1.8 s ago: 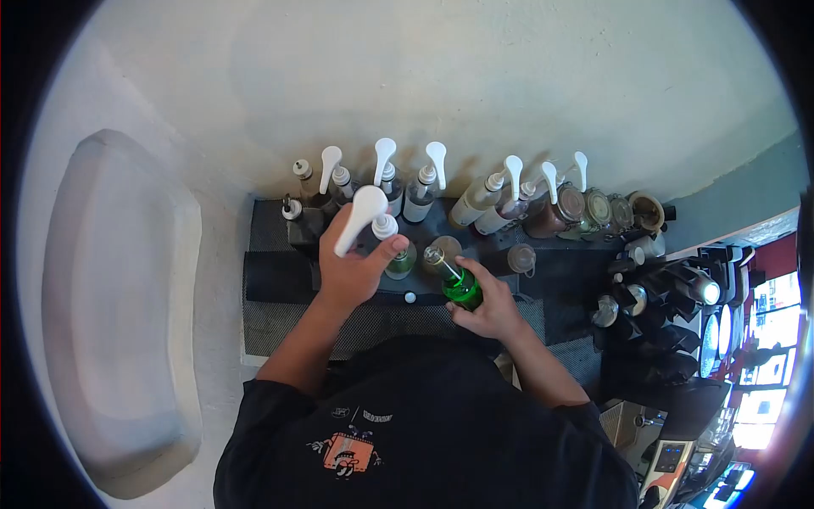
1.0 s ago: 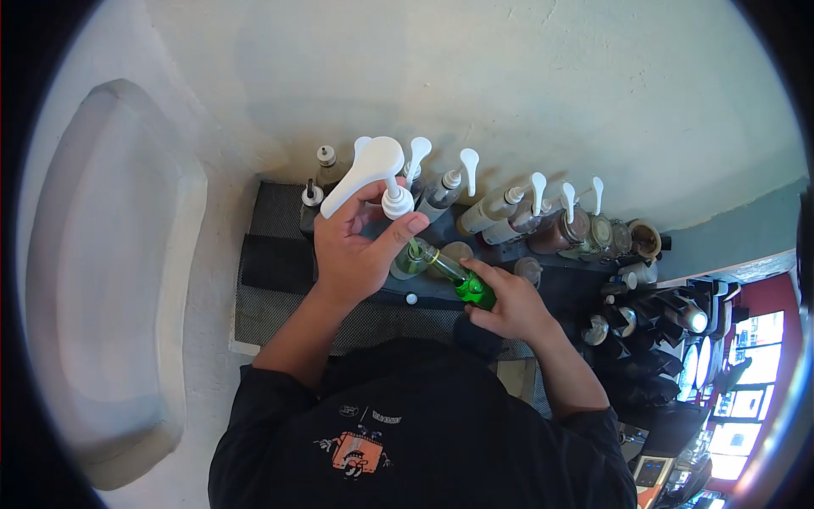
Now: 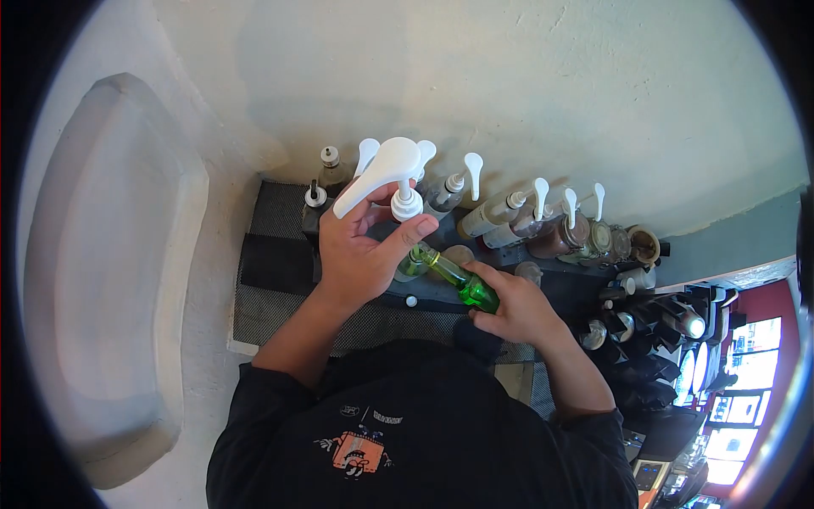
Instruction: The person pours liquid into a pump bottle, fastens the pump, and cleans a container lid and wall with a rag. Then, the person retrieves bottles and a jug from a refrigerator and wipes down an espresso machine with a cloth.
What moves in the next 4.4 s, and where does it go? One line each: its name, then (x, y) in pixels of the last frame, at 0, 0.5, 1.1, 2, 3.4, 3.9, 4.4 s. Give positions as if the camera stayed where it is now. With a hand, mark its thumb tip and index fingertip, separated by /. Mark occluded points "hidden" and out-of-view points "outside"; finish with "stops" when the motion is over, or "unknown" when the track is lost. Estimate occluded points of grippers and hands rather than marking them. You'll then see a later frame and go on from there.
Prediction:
white pump dispenser head: (403, 187) (402, 186) (398, 184) (385, 185) (374, 193) stops
left hand: (426, 227)/(403, 185) (426, 228)/(404, 185) (426, 228)/(403, 183) (423, 230)/(398, 178) (419, 238)/(388, 183) stops

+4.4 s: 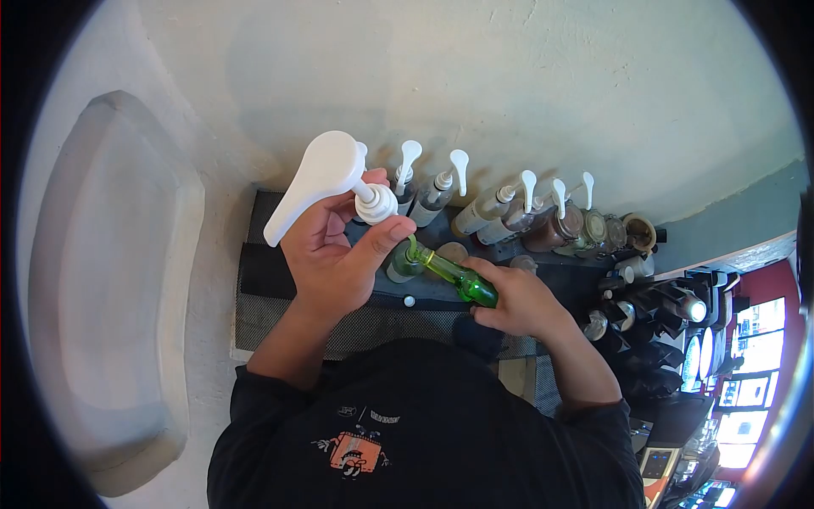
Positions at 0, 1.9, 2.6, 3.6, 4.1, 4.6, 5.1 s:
white pump dispenser head: (357, 187) (359, 187) (357, 187) (339, 192) stops

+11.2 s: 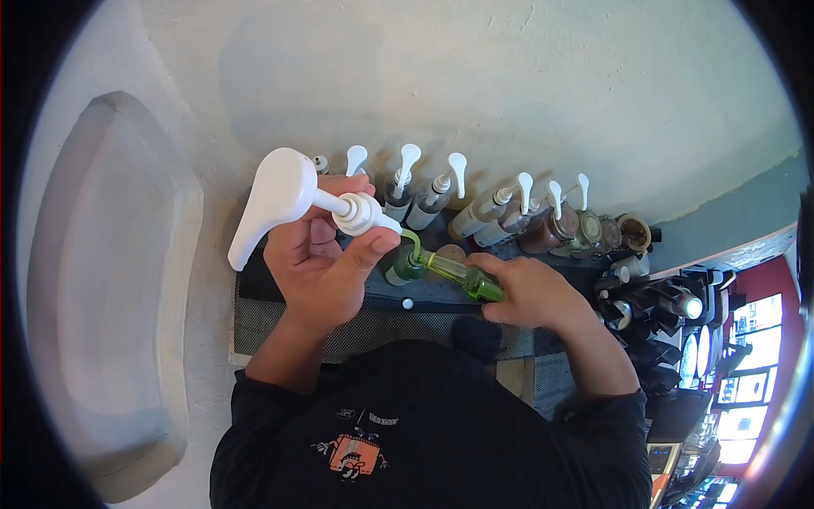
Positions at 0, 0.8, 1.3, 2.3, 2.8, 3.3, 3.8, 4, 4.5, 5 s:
white pump dispenser head: (323, 200) (319, 197) (315, 199) (311, 200) (307, 195) (299, 190) (295, 188) (292, 189) (287, 185) (286, 183)
clear glass syrup bottle: (491, 288) (492, 286) (493, 285) (496, 275) (494, 268) (496, 261) (499, 253) (501, 248) (503, 237) (506, 233)
left hand: (391, 242)/(353, 182) (390, 240)/(352, 181) (386, 241)/(348, 183) (379, 239)/(343, 185) (370, 235)/(332, 183) (359, 228)/(324, 175) (356, 224)/(320, 177) (356, 223)/(319, 178) (351, 219)/(314, 173) (350, 216)/(315, 173)
right hand: (492, 311)/(474, 262) (493, 308)/(474, 261) (494, 307)/(474, 261) (502, 295)/(474, 250) (502, 289)/(474, 247) (505, 282)/(473, 241) (505, 273)/(466, 232) (508, 269)/(464, 230) (506, 263)/(463, 226) (505, 263)/(468, 225)

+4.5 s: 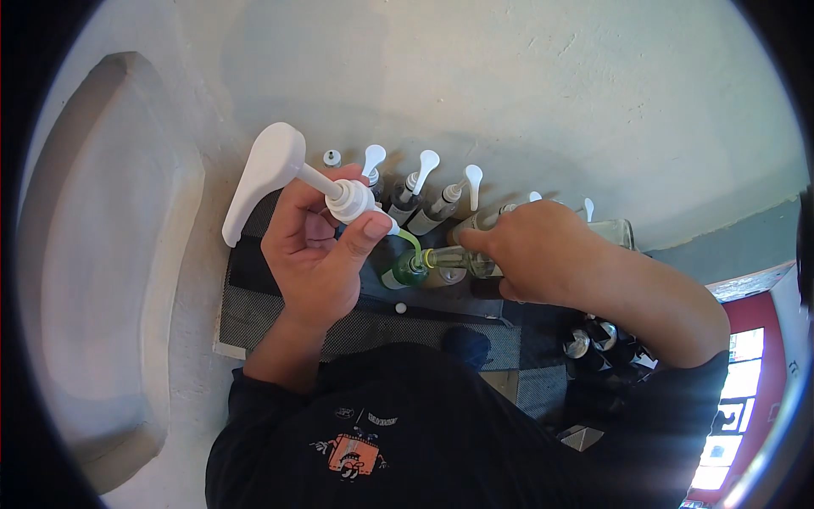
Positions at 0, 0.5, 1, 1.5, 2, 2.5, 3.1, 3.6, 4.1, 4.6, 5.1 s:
white pump dispenser head: (315, 179) (316, 177) (317, 179) (332, 177) (444, 224) (429, 240) (417, 253) (424, 254) stops
clear glass syrup bottle: (515, 255) (519, 251) (521, 254) (494, 290) (498, 326) (508, 338) (485, 283) (471, 286) (471, 304) (474, 294) (474, 290)
left hand: (382, 224)/(346, 171) (381, 221)/(346, 170) (379, 221)/(347, 170) (385, 213)/(354, 166) (457, 249)/(439, 210) (442, 257)/(427, 235) (430, 265)/(413, 246) (435, 269)/(422, 243) (432, 265)/(425, 245) (424, 267)/(420, 253) (422, 264)/(414, 251)
right hand: (517, 280)/(478, 239) (517, 281)/(484, 239) (520, 280)/(485, 239) (496, 310)/(473, 266) (490, 353)/(498, 306) (497, 361)/(512, 320) (470, 292)/(492, 268) (455, 309)/(483, 286) (461, 313)/(485, 285) (462, 303)/(478, 280) (463, 301)/(479, 278)

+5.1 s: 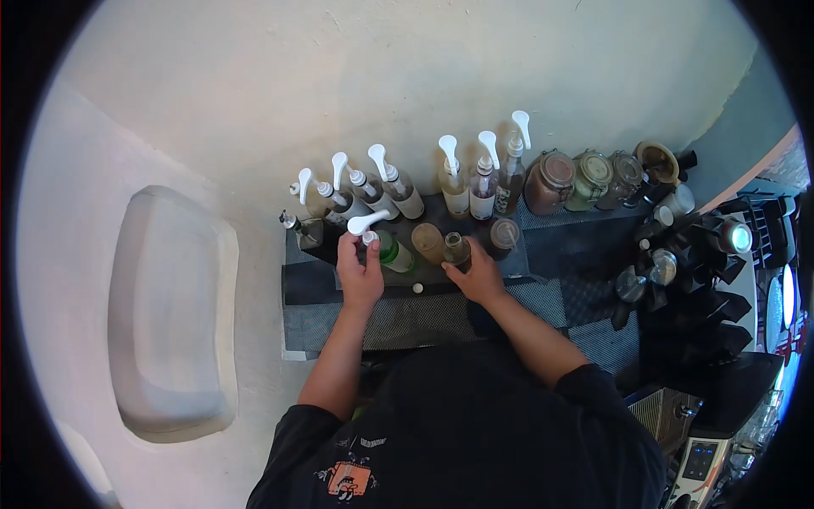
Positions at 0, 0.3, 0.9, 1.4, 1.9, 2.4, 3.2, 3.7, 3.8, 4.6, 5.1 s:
clear glass syrup bottle: (457, 252) (458, 251) (456, 250) (456, 251) (463, 257) (489, 311) (474, 360) (427, 414) (420, 422) (436, 411) (396, 384)
small gold bottle cap: (417, 288) (417, 288) (417, 288) (417, 288) (417, 288) (423, 303) (435, 334) (386, 398) (380, 407) (401, 378) (368, 355)
black trash bin lid: hidden hidden hidden hidden hidden hidden (365, 355) (365, 355) (365, 355) (371, 349) (346, 366)
left hand: (371, 241)/(366, 233) (376, 244)/(371, 233) (375, 242)/(368, 231) (378, 241)/(373, 231) (381, 259)/(367, 242) (423, 297)/(419, 280) (431, 341)/(429, 331) (376, 401)/(382, 392) (371, 408)/(378, 397) (372, 352)/(367, 360) (364, 375)/(365, 372)
right hand: (446, 266)/(460, 238) (446, 265)/(461, 238) (446, 265)/(461, 238) (447, 266)/(463, 236) (450, 270)/(464, 245) (481, 330)/(488, 306) (471, 379)/(481, 356) (430, 431)/(439, 413) (424, 438)/(432, 420) (427, 420)/(435, 406) (384, 380)/(388, 381)

